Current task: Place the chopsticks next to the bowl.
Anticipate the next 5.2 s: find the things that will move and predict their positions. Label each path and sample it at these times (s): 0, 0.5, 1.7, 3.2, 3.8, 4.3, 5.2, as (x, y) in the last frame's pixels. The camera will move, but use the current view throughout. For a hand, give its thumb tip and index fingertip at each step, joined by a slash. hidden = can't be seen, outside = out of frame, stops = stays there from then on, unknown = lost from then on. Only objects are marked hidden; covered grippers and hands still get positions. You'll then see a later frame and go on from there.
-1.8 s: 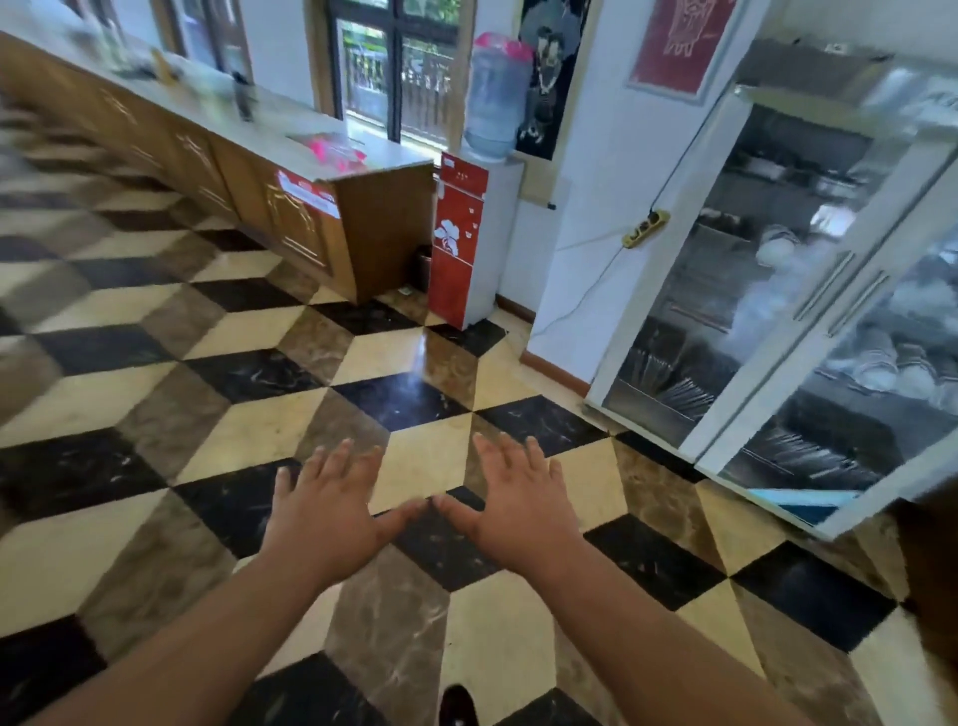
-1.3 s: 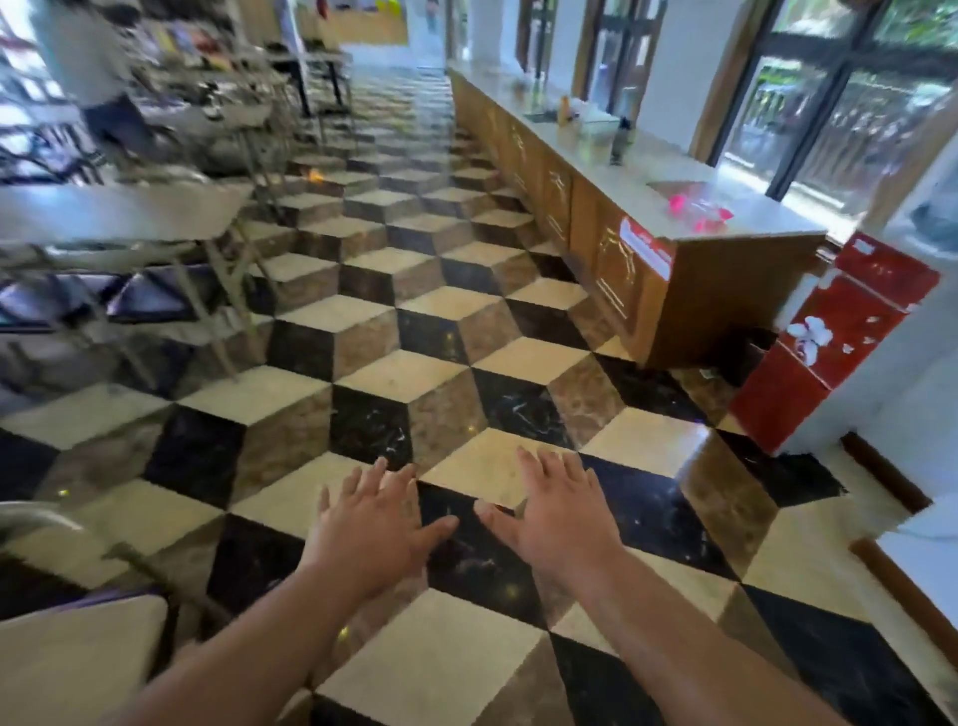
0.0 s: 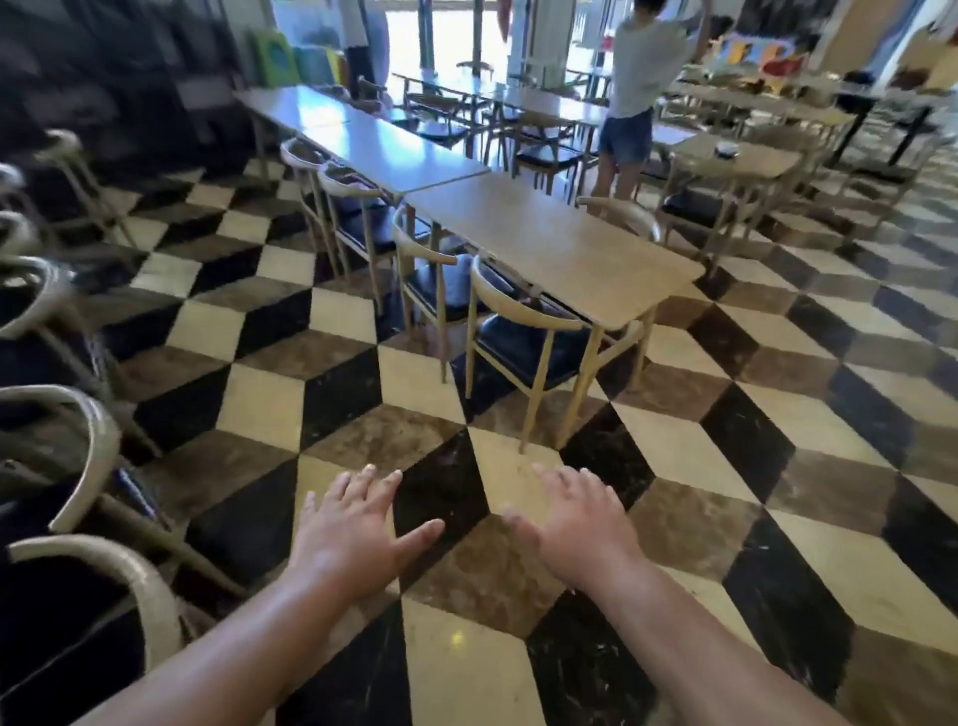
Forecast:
left hand: (437, 515)/(394, 459) (292, 393)/(247, 394) (77, 219)/(24, 246) outside outside outside outside
right hand: (507, 494)/(538, 459) (324, 367)/(347, 344) (97, 204)/(95, 199) outside outside outside outside

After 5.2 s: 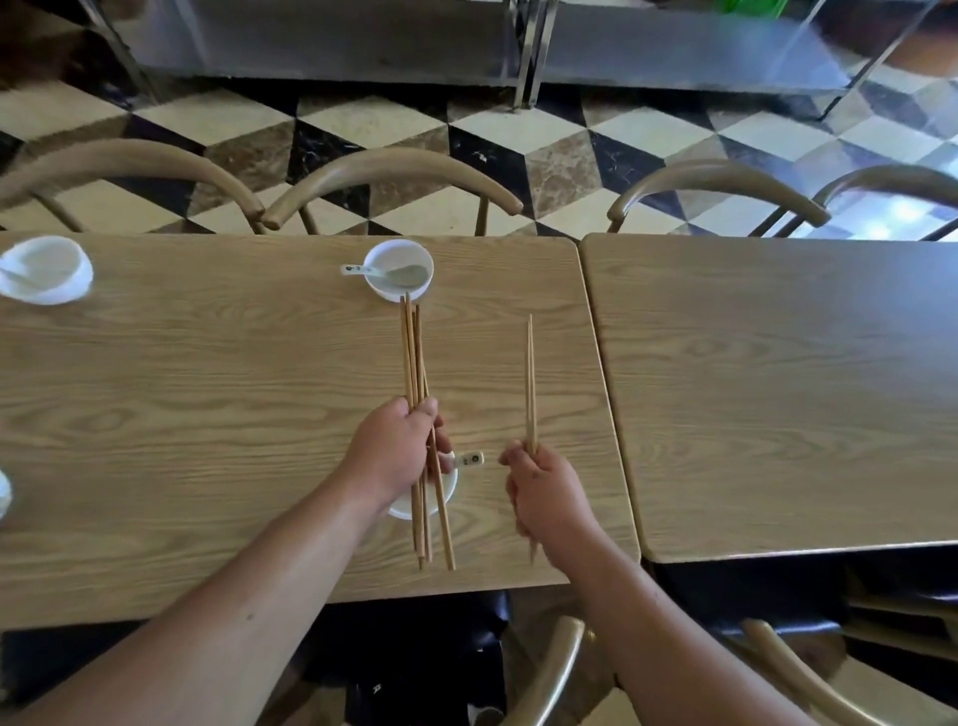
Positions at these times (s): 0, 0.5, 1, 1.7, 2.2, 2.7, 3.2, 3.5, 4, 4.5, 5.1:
bunch of wooden chopsticks: (422, 434) (420, 469) (167, 508) outside outside outside outside outside outside outside outside
pair of wooden chopsticks: (531, 434) (472, 471) (461, 460) stops
pair of wooden chopsticks: hidden hidden hidden outside (89, 512) (64, 437) stops
left hand: (427, 400)/(439, 427) (415, 436)/(432, 463) (241, 446)/(270, 476) outside outside outside outside outside outside outside outside
right hand: (514, 449)/(499, 464) (485, 484)/(476, 497) (252, 473)/(261, 492) outside (61, 510)/(44, 535) outside outside outside outside outside outside

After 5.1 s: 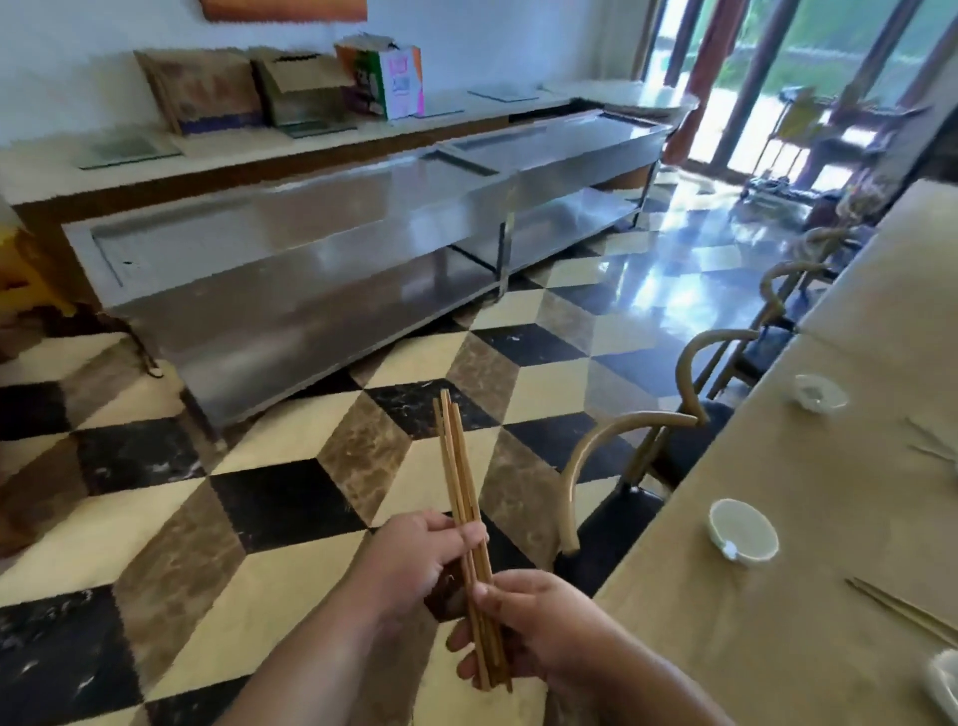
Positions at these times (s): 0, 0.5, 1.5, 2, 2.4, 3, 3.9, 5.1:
bunch of wooden chopsticks: (470, 539) (507, 370) (656, 314) (726, 454) (760, 503) (807, 464) (809, 424) (810, 424)
pair of wooden chopsticks: hidden hidden hidden (717, 485) (703, 585) (743, 563) stops
left hand: (481, 520)/(484, 551) (511, 376)/(515, 385) (658, 298)/(653, 299) (731, 448)/(717, 448) (762, 502)/(751, 500) (809, 452)/(796, 450) (769, 394)/(768, 388) (768, 401)/(773, 408)
right hand: (472, 583)/(451, 606) (498, 394)/(485, 396) (639, 308)/(630, 307) (704, 455)/(702, 447) (693, 561)/(693, 554) (789, 467)/(781, 458) (785, 407)/(777, 407) (776, 413)/(773, 410)

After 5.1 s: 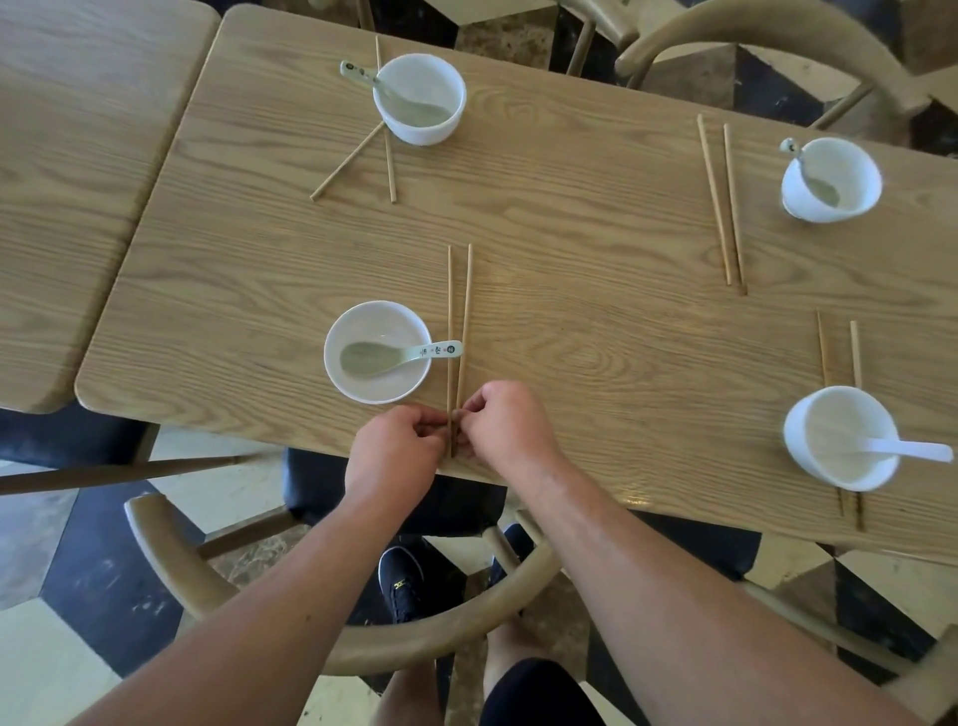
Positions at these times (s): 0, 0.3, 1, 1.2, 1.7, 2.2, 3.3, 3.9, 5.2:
bunch of wooden chopsticks: (457, 352) (459, 351) (464, 355) (465, 356) (465, 356) (614, 375) stops
pair of wooden chopsticks: (843, 419) (843, 419) (843, 419) (843, 419) (843, 419) (843, 419) (856, 422) (895, 423) (894, 437)
left hand: (438, 432)/(453, 421) (439, 429)/(452, 421) (440, 427)/(451, 424) (439, 429)/(451, 424) (440, 428)/(452, 425) (611, 469)/(603, 483) (832, 495)/(824, 494) (837, 501)/(827, 497) (837, 499)/(847, 501)
right hand: (456, 410)/(461, 419) (458, 413)/(460, 423) (460, 418)/(459, 426) (459, 416)/(459, 425) (461, 418)/(461, 426) (664, 460)/(662, 496) (871, 510)/(868, 507) outside (882, 494)/(886, 493)

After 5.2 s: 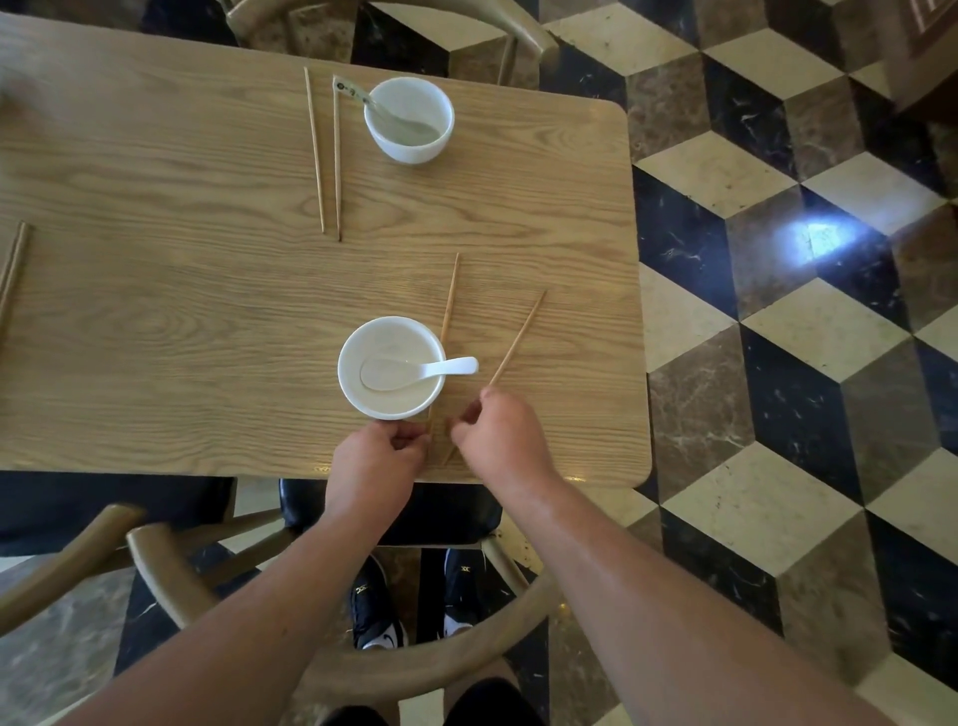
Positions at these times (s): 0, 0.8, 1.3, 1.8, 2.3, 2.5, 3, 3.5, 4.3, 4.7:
pair of wooden chopsticks: (469, 364) (457, 356) (446, 357) (450, 357) (450, 357) (450, 356) (448, 356) (444, 356) (439, 358) (454, 347)
left hand: (424, 435)/(425, 435) (426, 435)/(429, 440) (426, 438)/(430, 444) (426, 438)/(428, 446) (427, 437)/(428, 443) (426, 438)/(429, 444) (425, 439)/(426, 444) (426, 438)/(427, 446) (427, 440)/(428, 446) (436, 474)/(432, 497)
right hand: (460, 423)/(468, 421) (450, 407)/(457, 417) (449, 429)/(448, 431) (458, 432)/(453, 432) (453, 427)/(450, 431) (452, 426)/(449, 428) (450, 425)/(447, 428) (450, 425)/(447, 429) (450, 426)/(445, 431) (488, 431)/(493, 460)

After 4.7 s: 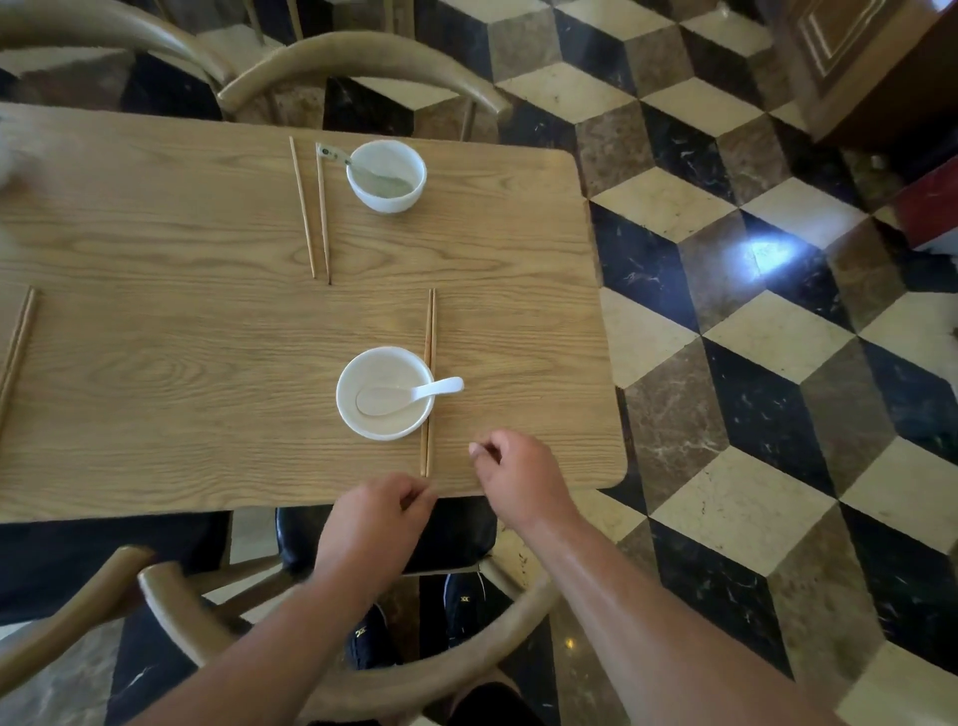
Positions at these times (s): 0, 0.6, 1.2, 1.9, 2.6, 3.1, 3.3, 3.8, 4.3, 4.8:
left hand: (432, 487)/(429, 508) (923, 493)/(834, 365) outside outside outside outside outside outside outside outside
right hand: (475, 443)/(482, 469) outside outside outside outside outside outside outside outside outside

